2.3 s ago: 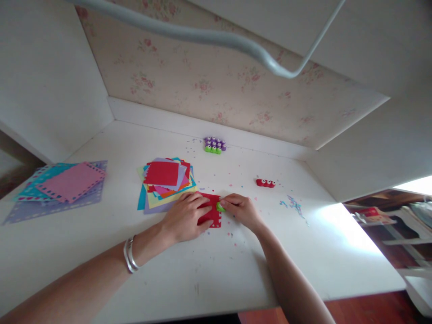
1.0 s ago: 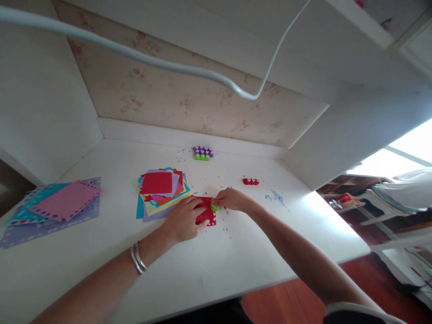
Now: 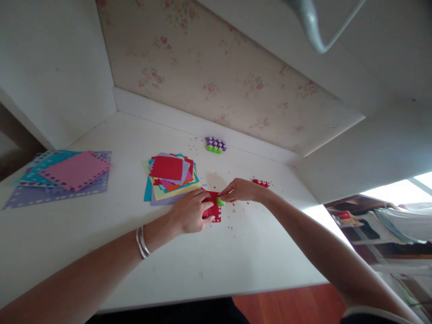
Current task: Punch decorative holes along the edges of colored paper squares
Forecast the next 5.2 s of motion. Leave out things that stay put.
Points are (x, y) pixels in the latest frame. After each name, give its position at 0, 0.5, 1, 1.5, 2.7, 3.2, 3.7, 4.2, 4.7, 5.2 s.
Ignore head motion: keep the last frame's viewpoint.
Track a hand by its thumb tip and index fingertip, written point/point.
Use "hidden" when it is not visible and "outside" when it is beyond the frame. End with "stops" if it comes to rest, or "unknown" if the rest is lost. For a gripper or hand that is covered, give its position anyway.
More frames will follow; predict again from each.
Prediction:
green craft punch: (220, 202) (220, 202) (220, 202) (224, 206) (256, 174) stops
green craft punch: (219, 150) (219, 150) (219, 150) (219, 150) (219, 150) (219, 150) (219, 150) (221, 150) (228, 167) (230, 190)
left hand: (213, 217)/(214, 208) (213, 217)/(213, 208) (214, 217)/(214, 208) (214, 215)/(215, 206) (213, 211)/(216, 203) (213, 212)/(216, 202) (214, 211)/(216, 203) (206, 200)/(219, 194) (211, 193)/(211, 190) (209, 193)/(214, 192)

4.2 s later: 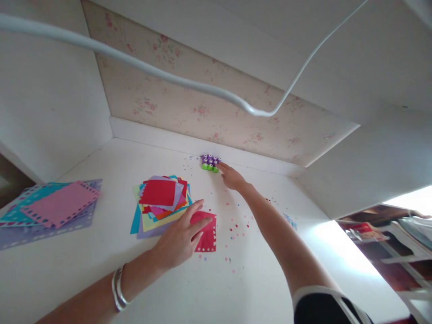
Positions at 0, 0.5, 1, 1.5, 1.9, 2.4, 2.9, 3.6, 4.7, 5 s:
red paper square: (204, 231) (205, 231) (203, 231) (203, 234) (203, 233) (202, 233) (202, 236) (206, 239) stops
green craft punch: (215, 169) (223, 187) (224, 215) (221, 217) (221, 219) (222, 218) (219, 222) (217, 221) (216, 225) (216, 227)
left hand: (198, 229)/(211, 220) (202, 220)/(204, 216) (201, 220)/(206, 218) (202, 226)/(206, 219) (202, 227)/(206, 219) (202, 227)/(206, 219) (202, 229)/(208, 221) (207, 245)/(211, 233) stops
right hand: (224, 176)/(216, 166) (223, 188)/(221, 186) (225, 223)/(223, 212) (221, 224)/(219, 213) (221, 225)/(218, 214) (222, 225)/(219, 214) (219, 228)/(216, 218) (219, 220)/(216, 219) (218, 223)/(218, 223) (217, 224)/(218, 224)

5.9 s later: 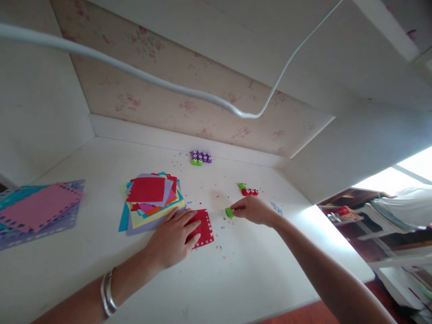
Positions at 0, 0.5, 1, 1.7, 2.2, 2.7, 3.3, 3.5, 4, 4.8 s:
green craft punch: (229, 212) (249, 185) stops
green craft punch: (200, 163) (200, 163) (200, 163) (203, 178) (215, 207) (212, 209) stops
left hand: (197, 234)/(202, 222) (198, 234)/(203, 222) (198, 233)/(203, 222) (194, 226)/(193, 210) (192, 220)/(200, 214) (193, 222)/(198, 219) stops
right hand: (235, 212)/(232, 214) (254, 184)/(248, 184) (232, 171)/(228, 169) (205, 178)/(202, 177) (217, 210)/(216, 203) (214, 213)/(212, 205) stops

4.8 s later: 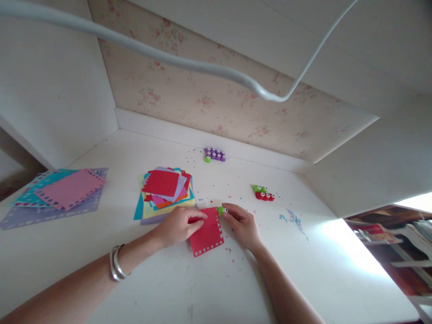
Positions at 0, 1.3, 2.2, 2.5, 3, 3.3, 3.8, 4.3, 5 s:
green craft punch: (221, 211) (217, 217) (218, 216) (218, 217) (218, 217) (218, 217) (219, 218) (220, 218) (242, 209)
left hand: (202, 222)/(208, 219) (206, 227)/(210, 223) (209, 241)/(215, 234) (209, 241)/(215, 235) (210, 241)/(214, 236) (210, 242)/(213, 236) (210, 242)/(213, 236) (209, 243)/(214, 236) (208, 232)/(215, 232)
right hand: (224, 213)/(223, 206) (222, 213)/(218, 209) (222, 213)/(218, 214) (221, 213)/(218, 213) (221, 214)/(219, 214) (220, 214)/(219, 214) (221, 216)/(221, 217) (222, 218)/(220, 216) (246, 211)/(241, 207)

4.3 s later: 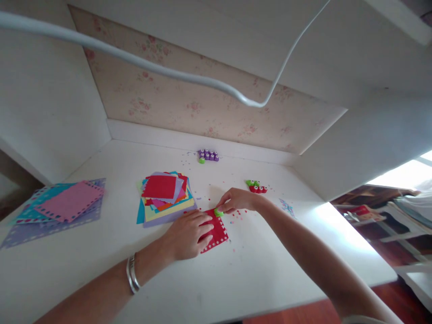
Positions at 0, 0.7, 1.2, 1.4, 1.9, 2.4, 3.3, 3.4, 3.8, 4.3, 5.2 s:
red paper square: (211, 231) (209, 223) (210, 223) (210, 223) (209, 221) (209, 220) (206, 217) (207, 220) (207, 230) (206, 234) (205, 237)
green craft punch: (218, 212) (237, 203) (263, 182) stops
green craft punch: (202, 160) (202, 160) (202, 160) (202, 160) (202, 160) (202, 162) (227, 202) (227, 201) (228, 201) (216, 210) (213, 214)
left hand: (211, 236)/(215, 229) (208, 227)/(215, 226) (209, 227)/(215, 225) (209, 227)/(216, 226) (208, 231)/(215, 229) (209, 234)/(210, 227) (201, 217)/(203, 199) (201, 214)/(200, 200) (206, 213)/(203, 205) (209, 216)/(208, 211) (207, 217)/(208, 209)
right hand: (220, 212)/(218, 211) (242, 203)/(237, 201) (267, 181)/(264, 180) (267, 180)/(261, 180) (223, 168)/(219, 163) (203, 163)/(200, 161) (229, 207)/(229, 199) (230, 206)/(229, 198) (229, 206)/(229, 198) (219, 215)/(218, 206) (215, 219)/(212, 212)

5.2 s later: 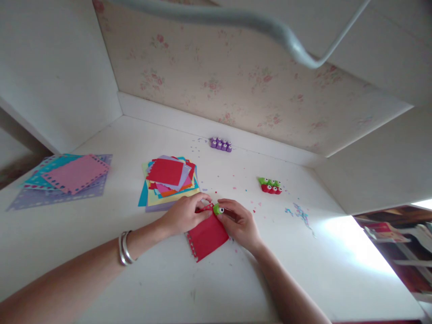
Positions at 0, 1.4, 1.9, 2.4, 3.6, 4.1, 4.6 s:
green craft punch: (218, 210) (212, 213) (213, 213) (213, 214) (281, 174) (283, 182) (282, 184)
left hand: (211, 212)/(214, 203) (211, 260)/(215, 241) (211, 263)/(215, 242) (210, 264)/(215, 244) (211, 258)/(220, 241) stops
right hand: (221, 216)/(218, 208) (217, 211)/(214, 208) (215, 212)/(216, 211) (215, 213)/(215, 210) (283, 175)/(282, 173) (287, 181)/(283, 180) (286, 168)/(279, 168)

